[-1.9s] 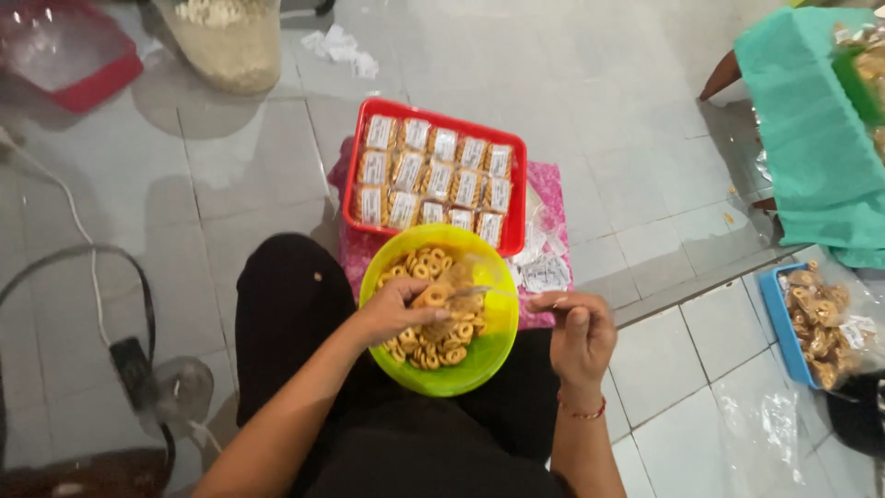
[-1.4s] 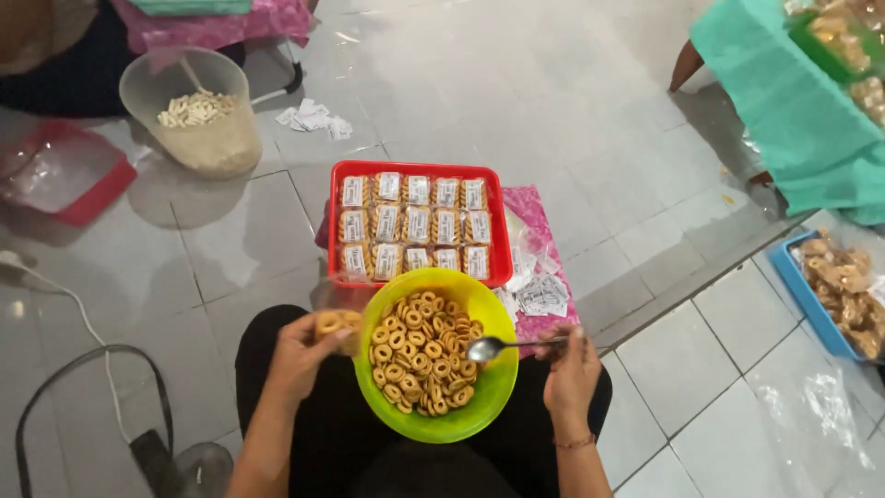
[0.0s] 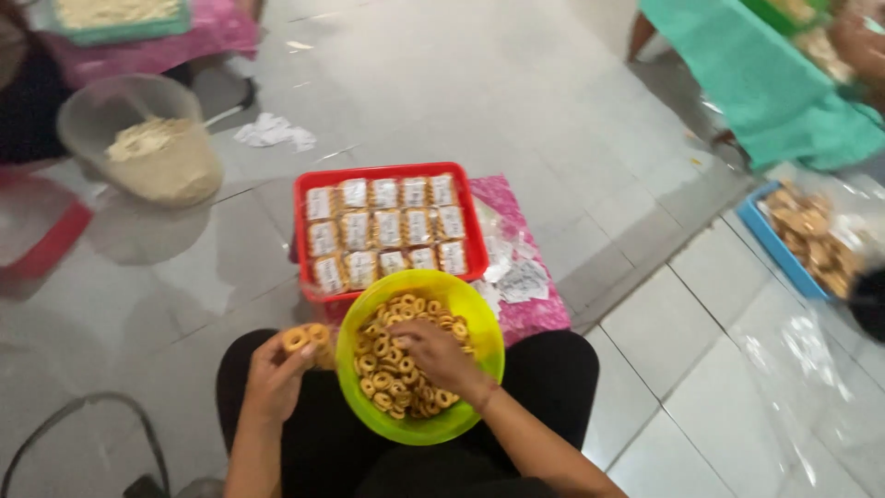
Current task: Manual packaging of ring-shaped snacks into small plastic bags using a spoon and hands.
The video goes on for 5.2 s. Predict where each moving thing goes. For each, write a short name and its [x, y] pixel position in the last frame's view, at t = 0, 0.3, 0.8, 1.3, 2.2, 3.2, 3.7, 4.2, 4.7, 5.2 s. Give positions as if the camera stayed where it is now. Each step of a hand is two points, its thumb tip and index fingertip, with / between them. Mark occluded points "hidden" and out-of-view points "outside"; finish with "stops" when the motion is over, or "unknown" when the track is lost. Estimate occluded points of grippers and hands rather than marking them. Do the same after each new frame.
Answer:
metal spoon: hidden hidden [460, 309] [427, 322] [451, 334] [462, 328] [435, 326] [423, 335] [430, 333] [450, 346]
small clear bag filled with ring snacks: [308, 343] [308, 340] [297, 341] [299, 337] [299, 344] [299, 344] [299, 342] [302, 342] [313, 343] [327, 335]
left hand: [307, 353]/[310, 334] [305, 349]/[307, 333] [303, 352]/[295, 336] [310, 346]/[304, 326] [310, 350]/[304, 330] [311, 348]/[305, 327] [311, 348]/[305, 328] [312, 347]/[306, 327] [325, 348]/[321, 329] [324, 334]/[321, 320]
right hand: [404, 344]/[392, 333] [382, 385]/[376, 380] [483, 293]/[468, 293] [444, 302]/[434, 307] [464, 310]/[458, 326] [496, 325]/[481, 323] [468, 319]/[453, 323] [458, 322]/[442, 326] [475, 315]/[457, 319] [491, 317]/[475, 318]

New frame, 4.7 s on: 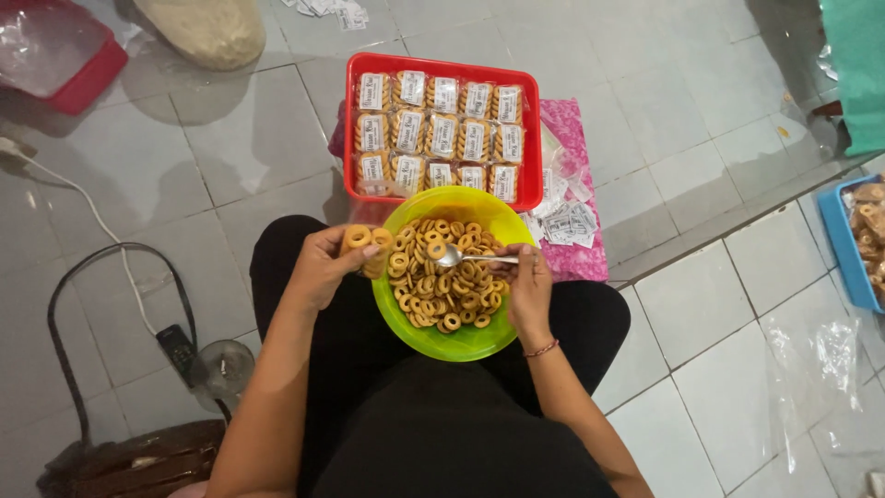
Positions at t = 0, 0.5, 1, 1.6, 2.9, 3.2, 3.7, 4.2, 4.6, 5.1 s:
metal spoon: [477, 257] [495, 275] [511, 300] [527, 284] stops
small clear bag filled with ring snacks: [366, 245] [380, 239] [413, 243] [399, 277] [441, 290] [443, 290] [437, 286] [433, 290] [434, 281] [451, 291]
white printed paper label: hidden hidden hidden hidden [536, 225] [541, 239] [559, 228] [562, 222] [588, 220] [542, 258]
left hand: [378, 252]/[375, 232] [379, 237]/[375, 223] [393, 234]/[404, 222] [383, 270]/[397, 262] [433, 281]/[449, 276] [434, 282]/[450, 278] [431, 285]/[442, 275] [428, 290]/[439, 278] [427, 281]/[439, 276] [444, 289]/[455, 284]
right hand: [532, 248]/[512, 249] [550, 253]/[531, 251] [547, 286]/[546, 286] [541, 237]/[551, 240] [540, 244]/[545, 239] [549, 239]/[550, 234] [568, 229]/[568, 226] [561, 233]/[569, 221] [593, 231]/[601, 216] [560, 270]/[560, 256]

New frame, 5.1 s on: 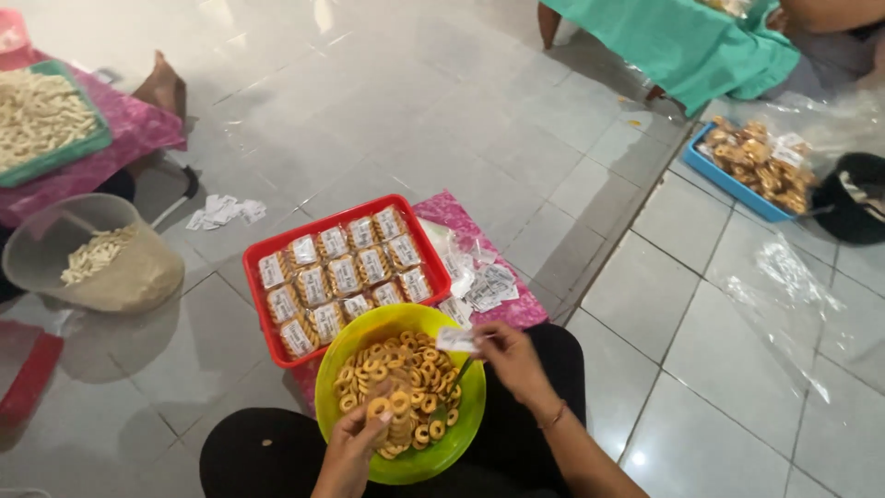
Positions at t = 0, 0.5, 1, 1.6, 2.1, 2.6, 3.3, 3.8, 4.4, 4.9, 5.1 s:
small clear bag filled with ring snacks: [391, 414] [411, 415] [394, 392] [394, 378] [395, 382] [393, 386] [399, 385] [398, 389] [402, 390] [402, 388] [392, 381]
white printed paper label: [458, 340] [429, 395] [432, 327] [371, 316] [395, 364] [396, 373] [410, 386] [408, 395] [410, 395] [410, 392] [397, 386]
left hand: [383, 416]/[394, 405] [402, 419]/[413, 411] [381, 401]/[389, 385] [400, 392]/[401, 363] [402, 390]/[403, 365] [397, 386]/[402, 358] [399, 383]/[405, 355] [397, 381]/[408, 377] [398, 384]/[409, 355] [414, 391]/[413, 377] [402, 384]/[400, 373]
right hand: [478, 344]/[472, 331] [443, 386]/[436, 384] [462, 324]/[446, 312] [405, 304]/[373, 296] [403, 338]/[377, 344] [387, 377]/[380, 360] [402, 376]/[393, 368] [411, 375]/[401, 366] [404, 382]/[400, 381] [396, 375]/[393, 367] [373, 344]/[362, 291]

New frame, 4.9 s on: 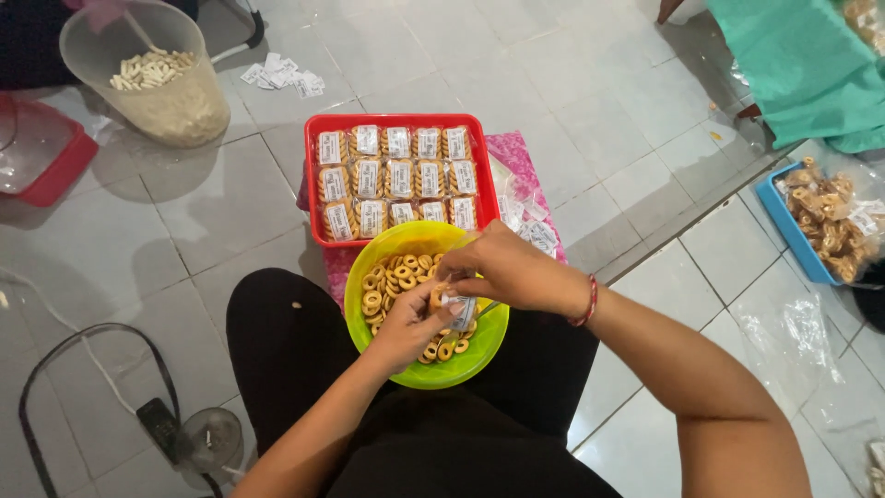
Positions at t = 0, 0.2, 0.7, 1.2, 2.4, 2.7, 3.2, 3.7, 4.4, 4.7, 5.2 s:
small clear bag filled with ring snacks: [452, 303] [442, 294] [446, 308] [452, 319] [444, 309] [442, 317] [440, 322] [442, 320] [453, 256] [437, 184] [405, 202]
white printed paper label: [459, 310] [444, 301] [453, 316] [459, 327] [449, 319] [446, 317] [441, 328] [448, 321] [460, 253] [441, 181] [407, 201]
left hand: [461, 311]/[462, 298] [452, 300]/[452, 290] [448, 317]/[449, 300] [434, 321]/[434, 322] [432, 314]/[429, 322] [426, 322]/[428, 324] [411, 316]/[414, 323] [439, 327]/[440, 309] [335, 288]/[316, 269] [315, 289]/[290, 269] [316, 290]/[292, 269]
right hand: [454, 288]/[452, 281] [450, 250]/[460, 195] [457, 301]/[450, 297] [464, 309]/[460, 312] [464, 306]/[459, 315] [461, 317]/[456, 311] [445, 341]/[449, 320] [456, 325]/[455, 324] [457, 267]/[461, 242] [442, 190]/[462, 164] [412, 214]/[422, 190]

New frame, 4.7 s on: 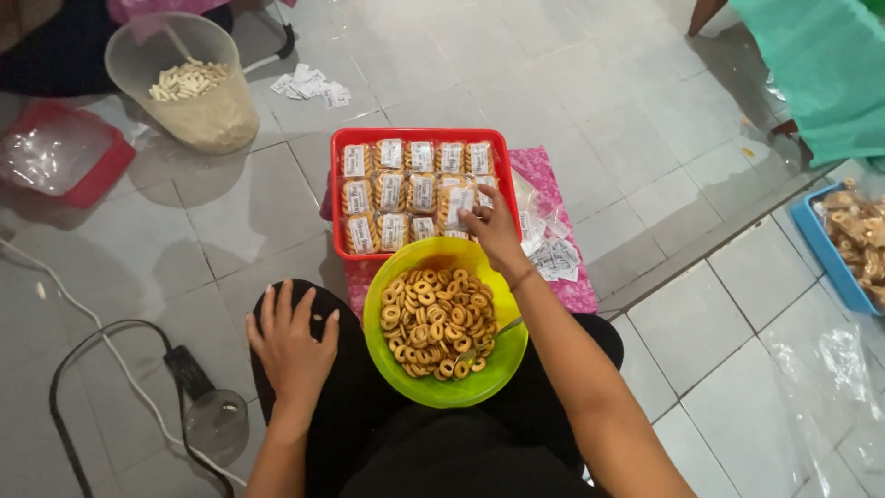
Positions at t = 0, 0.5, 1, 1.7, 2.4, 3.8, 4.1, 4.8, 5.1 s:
small clear bag filled with ring snacks: [456, 209] [424, 223] stops
white printed paper label: [460, 208] [427, 223] stops
empty small clear plastic bag: hidden hidden hidden [532, 213] [544, 219] [455, 350] [458, 359] [470, 318] [465, 317]
left hand: [335, 312]/[312, 292] [336, 312]/[314, 292] [337, 314]/[315, 289] [329, 311]/[308, 288] [330, 312]/[310, 289] [452, 343]/[461, 349] [453, 345]/[452, 351] [442, 332]/[455, 330] [439, 326]/[439, 320]
right hand: [461, 212]/[481, 186] [431, 233]/[441, 209] [423, 234]/[427, 212] [534, 215]/[544, 217] [557, 227]/[557, 221] [470, 329]/[473, 334] [479, 331]/[478, 303] [513, 291]/[512, 288] [502, 288]/[505, 278]

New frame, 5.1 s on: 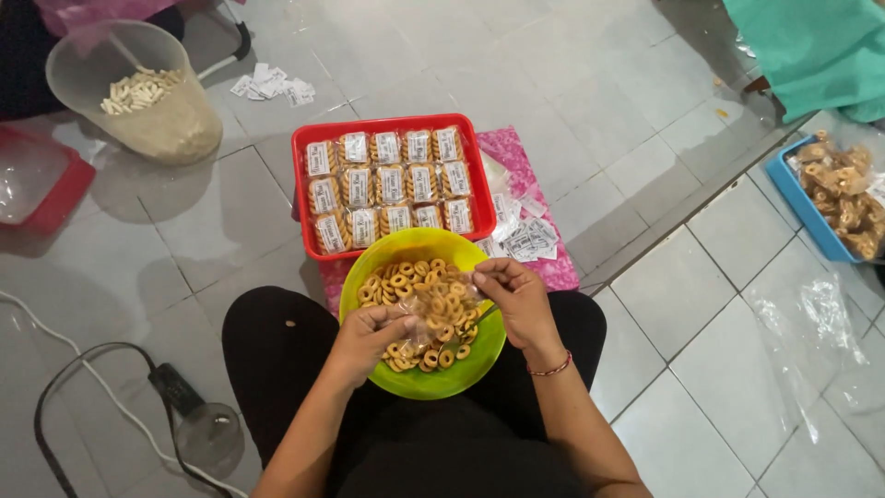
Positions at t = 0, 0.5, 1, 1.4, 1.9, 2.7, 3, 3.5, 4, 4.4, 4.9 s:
metal spoon: [478, 320] [478, 320] [478, 320] [478, 320] [478, 320] [478, 320] [478, 320] [472, 314] [452, 318] [455, 329] [454, 284]
empty small clear plastic bag: [440, 310] [433, 303] [431, 319] [433, 327] [424, 339] [430, 347] [425, 349] [377, 322] [361, 318] [370, 322] [397, 330]
ring-shaped snack: hidden hidden hidden hidden hidden hidden hidden hidden hidden [434, 365] [418, 296]
left hand: [413, 321]/[413, 314] [406, 304]/[407, 290] [401, 348]/[406, 318] [430, 326]/[438, 329] [424, 330]/[426, 314] [427, 340]/[422, 312] [419, 361]/[428, 331] [352, 333]/[366, 321] [346, 334]/[348, 320] [355, 334]/[358, 319] [385, 342]/[387, 331]
right hand: [475, 277]/[478, 266] [477, 274]/[486, 248] [468, 290]/[473, 264] [446, 315]/[447, 291] [434, 330]/[430, 301] [437, 356]/[435, 349] [436, 348]/[419, 338] [485, 311]/[499, 298] [473, 306]/[465, 302] [484, 302]/[474, 301] [515, 265]/[504, 256]

